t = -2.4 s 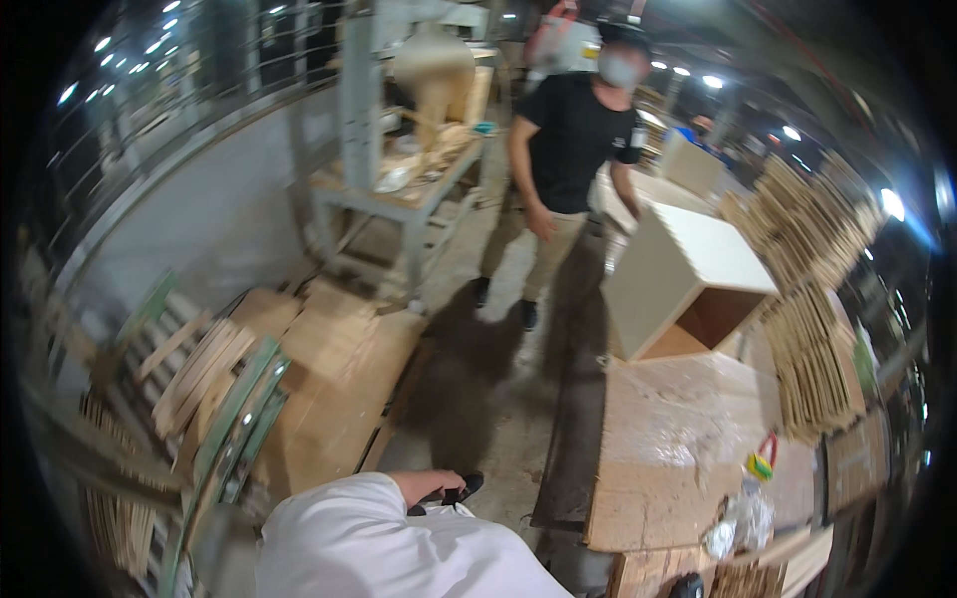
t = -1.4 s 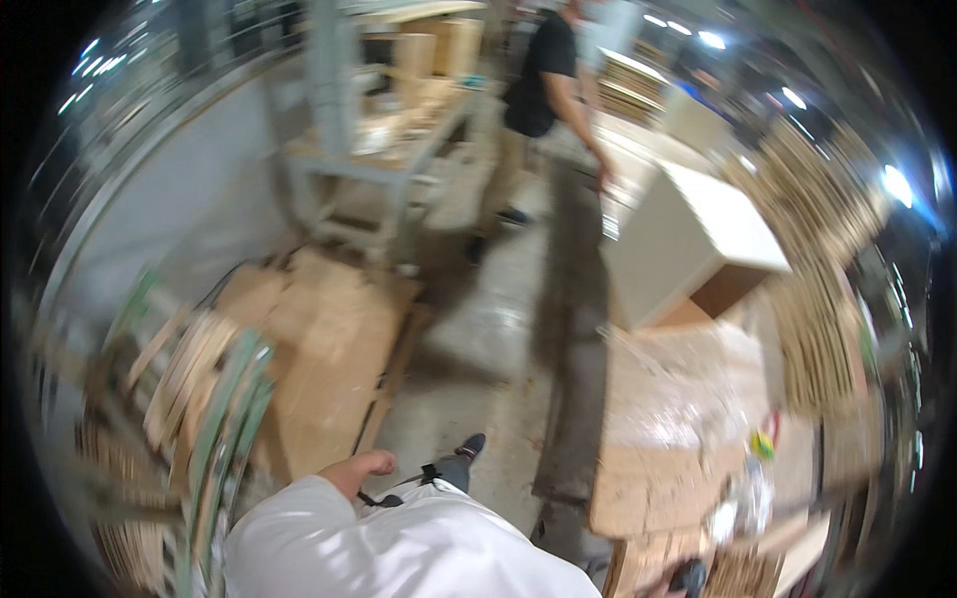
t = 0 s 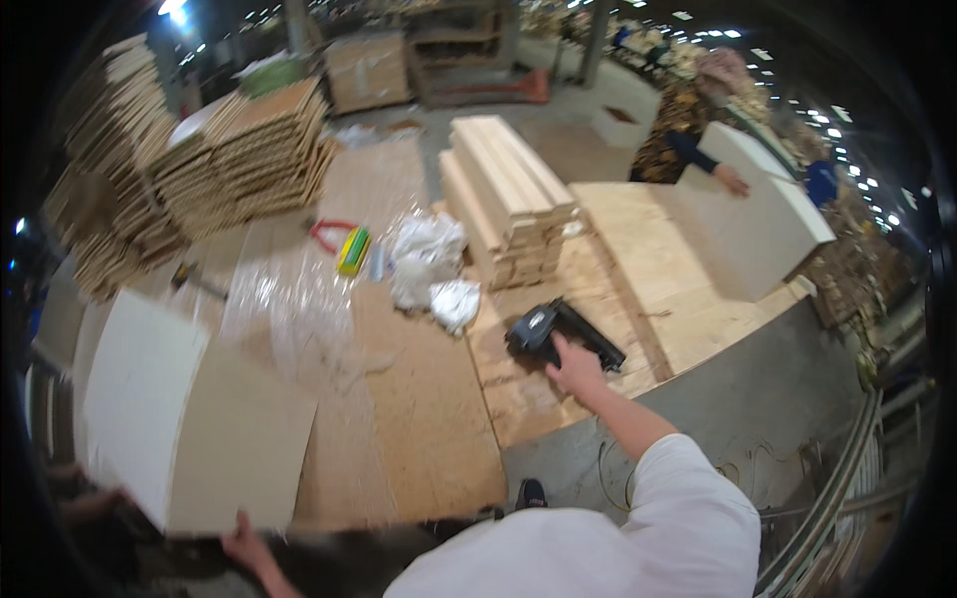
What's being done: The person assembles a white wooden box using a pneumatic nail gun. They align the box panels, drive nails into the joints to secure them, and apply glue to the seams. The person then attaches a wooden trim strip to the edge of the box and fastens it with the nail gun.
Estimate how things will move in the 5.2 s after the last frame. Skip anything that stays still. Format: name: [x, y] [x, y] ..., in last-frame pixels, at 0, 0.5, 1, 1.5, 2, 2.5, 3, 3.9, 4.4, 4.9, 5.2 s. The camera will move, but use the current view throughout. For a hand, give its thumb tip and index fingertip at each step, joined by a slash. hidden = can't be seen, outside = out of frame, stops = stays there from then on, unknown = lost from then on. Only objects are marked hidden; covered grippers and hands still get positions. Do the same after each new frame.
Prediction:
white wooden box: [187, 419] [332, 402] [362, 460] [354, 471] [356, 497] [353, 537] [351, 574] outside outside [309, 564] outside
pneumatic nail gun: [561, 333] [552, 334] [591, 326] [633, 317] [622, 326] [607, 409] [585, 456] outside [620, 526] [579, 482] [394, 305]
left hand: [238, 511]/[233, 511] [390, 493]/[376, 489] [423, 542]/[404, 534] [426, 534]/[404, 521] [427, 535]/[406, 522] [428, 533]/[415, 532] [429, 533]/[417, 533] [406, 557]/[396, 558] [196, 438]/[196, 430] [193, 543]/[192, 527] outside
right hand: [544, 365]/[552, 328] [540, 364]/[540, 329] [588, 334]/[580, 318] [648, 302]/[613, 282] [617, 322]/[599, 306] [630, 435]/[590, 390] [607, 499]/[566, 444] outside [650, 553]/[623, 520] [606, 511]/[565, 472] [393, 341]/[373, 297]

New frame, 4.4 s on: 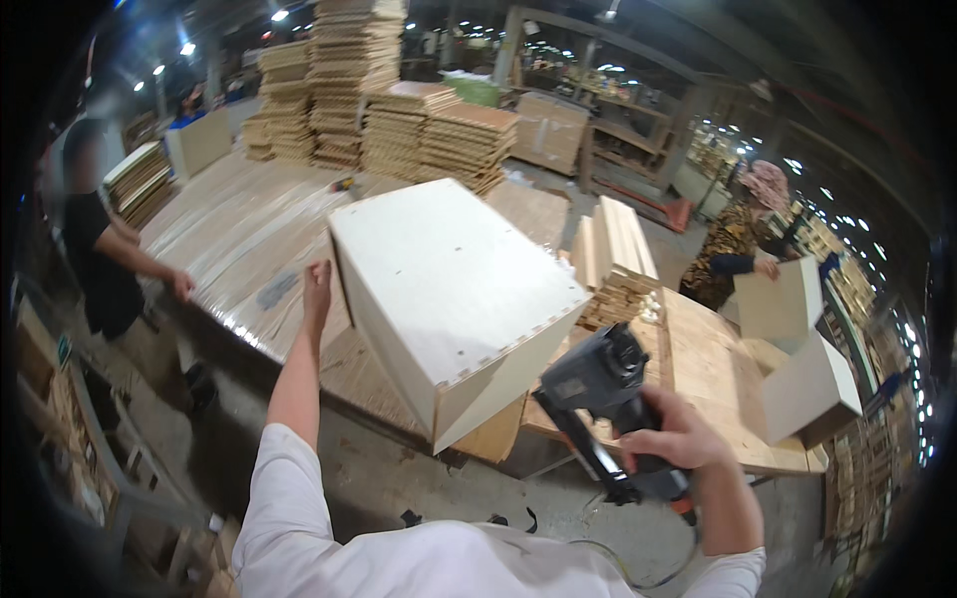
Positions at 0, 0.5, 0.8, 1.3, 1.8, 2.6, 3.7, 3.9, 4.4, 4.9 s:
white wooden box: [449, 299] [404, 318] [417, 301] [481, 306] [483, 304] [466, 304] [409, 319] [409, 319] [473, 304] [616, 299]
pneumatic nail gun: [613, 411] [598, 380] [548, 243] [679, 282] [669, 319] [627, 314] [510, 312] [490, 319] [690, 333] [637, 398]
left hand: [326, 259]/[324, 259] [250, 311]/[253, 309] [316, 405]/[303, 408] [565, 431]/[568, 399] [426, 476]/[423, 463] [418, 425]/[412, 413] [377, 450]/[368, 441] [370, 456]/[360, 446] [431, 426]/[424, 400] [434, 377]/[431, 366]
right hand: [624, 448]/[616, 412] [605, 408]/[591, 372] [540, 254]/[539, 233] [694, 288]/[680, 268] [678, 309]/[666, 302] [637, 313]/[625, 305] [531, 321]/[515, 305] [505, 332]/[494, 316] [706, 342]/[693, 303] [635, 398]/[636, 387]

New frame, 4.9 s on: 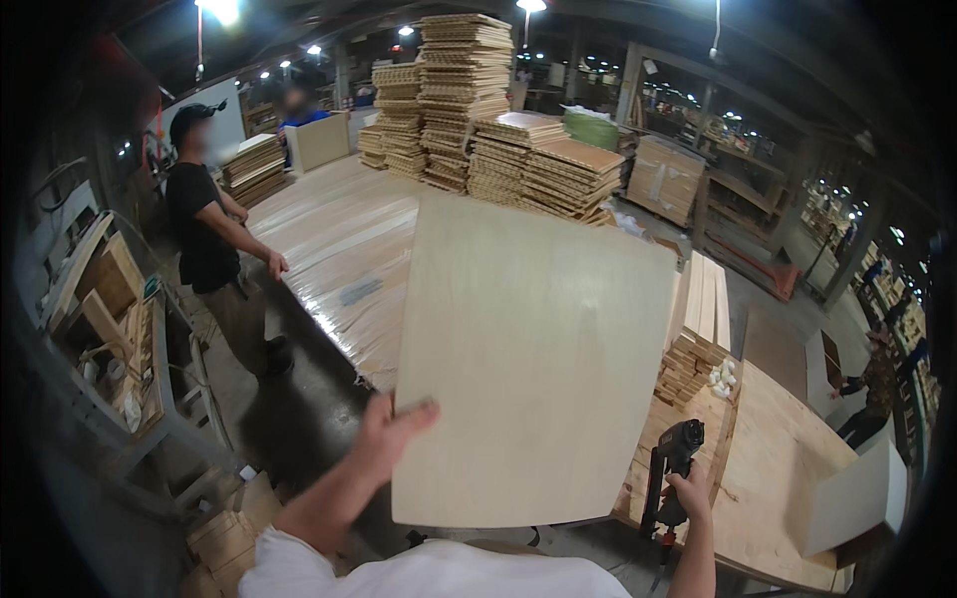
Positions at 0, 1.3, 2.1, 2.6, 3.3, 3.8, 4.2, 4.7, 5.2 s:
white wooden box: [531, 366] [485, 310] [475, 347] [471, 348] [462, 348] [455, 347] [435, 352] [462, 349] [448, 319]
pneumatic nail gun: [673, 475] [663, 479] [652, 376] [636, 376] [559, 368] [493, 368] [446, 369] [690, 437] [715, 455]
left hand: [435, 402]/[441, 392] [419, 346]/[423, 337] [415, 307]/[432, 310] [415, 306]/[431, 311] [420, 307]/[435, 313] [423, 306]/[442, 310] [426, 308]/[446, 309] [390, 329]/[413, 326] [537, 290]/[552, 294]
right hand: [669, 475]/[675, 463] [653, 474]/[662, 464] [654, 367]/[655, 357] [635, 371]/[636, 361] [558, 379]/[568, 365] [501, 391]/[503, 373] [449, 399]/[460, 382] [704, 460]/[700, 402] [726, 473]/[723, 432]

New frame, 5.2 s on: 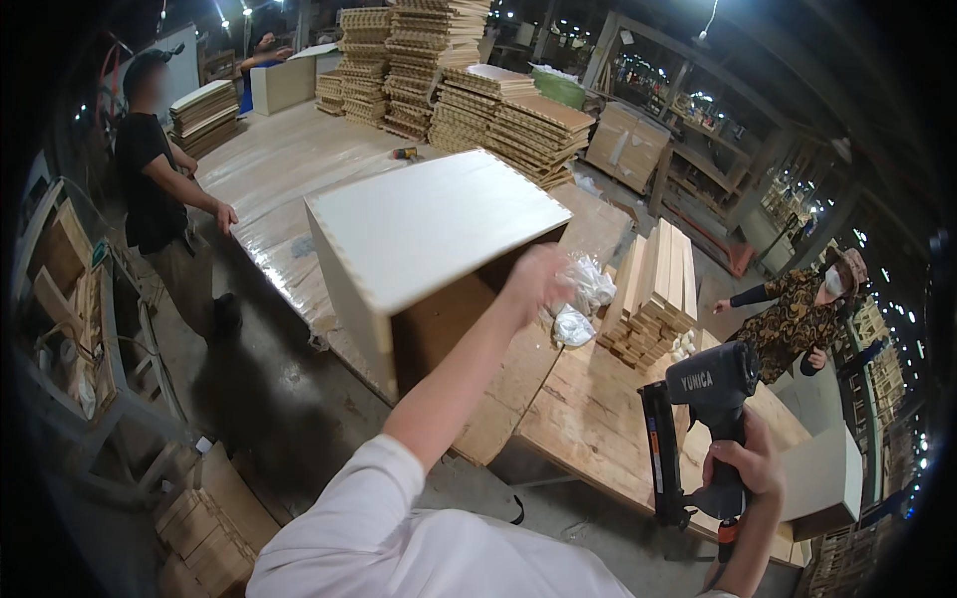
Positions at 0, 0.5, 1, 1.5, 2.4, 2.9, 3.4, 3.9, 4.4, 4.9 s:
white wooden box: [426, 269] [443, 276] [463, 302] [464, 299] [452, 294] [446, 296] [438, 297] [465, 298] stops
pneumatic nail gun: [703, 431] [657, 390] [685, 342] [679, 324] [628, 334] [576, 342] [540, 352] [676, 376] [629, 430] [629, 437]
left hand: [529, 244]/[542, 251] [353, 274]/[345, 252] [435, 415]/[419, 399] [436, 413]/[419, 399] [436, 413]/[409, 415] [430, 423]/[409, 412] [407, 435]/[386, 415] [400, 434]/[382, 414] [355, 349]/[346, 345] [358, 251]/[364, 256]
right hand: [715, 449]/[710, 408] [678, 398]/[671, 363] [706, 331]/[695, 316] [686, 306]/[679, 296] [642, 341]/[635, 323] [593, 368]/[583, 344] [568, 390]/[558, 362] [697, 370]/[680, 354] [616, 435]/[634, 418] [553, 382]/[556, 372]

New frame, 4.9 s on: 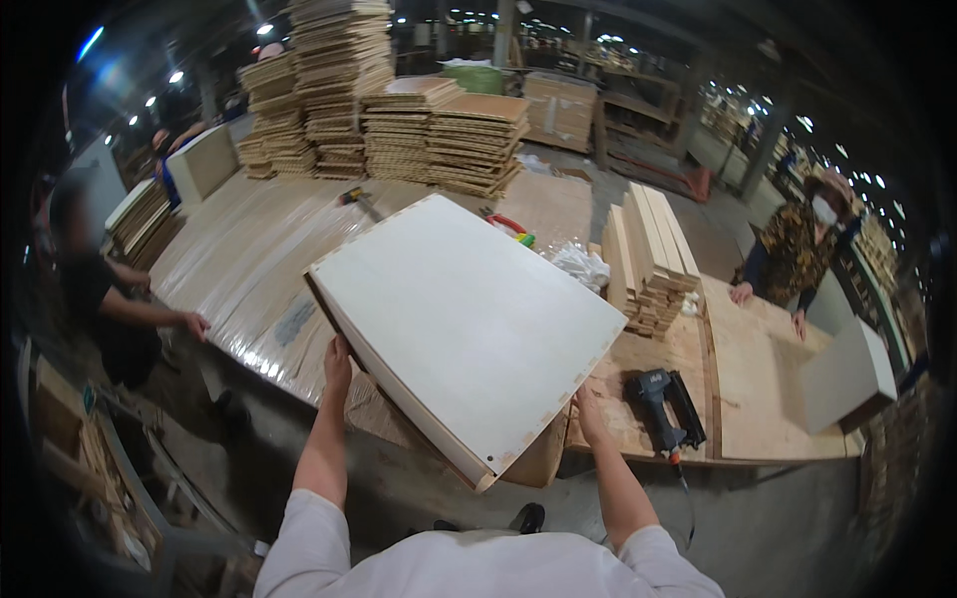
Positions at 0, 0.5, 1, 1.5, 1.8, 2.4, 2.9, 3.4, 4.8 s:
white wooden box: [464, 336] [410, 334] [446, 337] [488, 318] [472, 333] [450, 340] [451, 344] [459, 341] [461, 338]
white plastic glue bag: hidden [580, 321] [585, 318] [616, 310] [645, 298] [390, 426] [454, 397] [607, 312] [602, 300]
left hand: [338, 328]/[345, 329] [261, 360]/[258, 376] [325, 349]/[305, 366] [454, 417]/[443, 405] [448, 427]/[434, 427] [364, 421]/[359, 409] [372, 440]/[363, 416] [364, 455]/[351, 414] [330, 466]/[322, 430]
right hand: [578, 383]/[575, 371] [528, 323]/[507, 334] [574, 325]/[589, 321] [625, 316]/[613, 308] [659, 296]/[640, 284] [424, 407]/[431, 394] [478, 370]/[487, 362] [598, 299]/[612, 297] [594, 308]/[582, 305]

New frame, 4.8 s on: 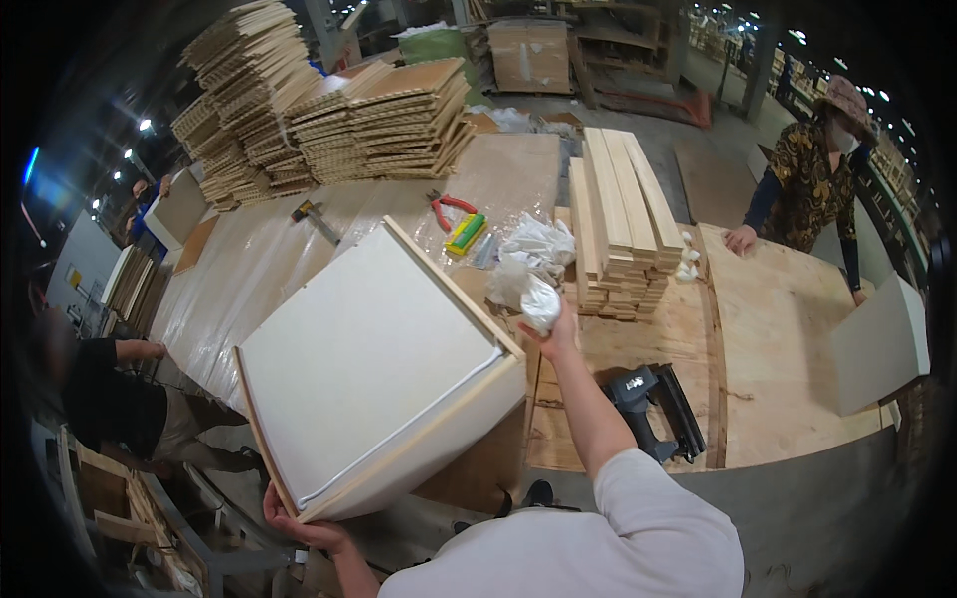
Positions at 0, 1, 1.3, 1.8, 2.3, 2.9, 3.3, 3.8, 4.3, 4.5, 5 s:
white wooden box: [381, 374] [358, 391] stops
pneumatic nail gun: [655, 410] [655, 410] [655, 410] [655, 410] [655, 410] [655, 410] [655, 410] [651, 407] [658, 398] [630, 420] [548, 482]
wooden trim strip: hidden [590, 129] [325, 192] [350, 401] [367, 421] [376, 440] [348, 460] [344, 457] [336, 492] [338, 495] [345, 498]
left hand: [270, 522]/[265, 487] [267, 514]/[242, 493] [406, 401]/[344, 344] [385, 396]/[342, 389] [382, 426]/[355, 411] [386, 476]/[356, 434] [344, 491]/[327, 458] [447, 452]/[432, 422] [422, 497]/[416, 475] [405, 503]/[407, 483] [394, 505]/[398, 491]
right hand: [557, 294]/[543, 291] [633, 220]/[635, 179] [495, 319]/[455, 269] [436, 336]/[393, 318] [418, 384]/[396, 376] [427, 423]/[402, 410] [387, 493]/[374, 460] [630, 433]/[662, 389] [653, 418]/[659, 370] [626, 454]/[622, 441] [557, 495]/[561, 503]

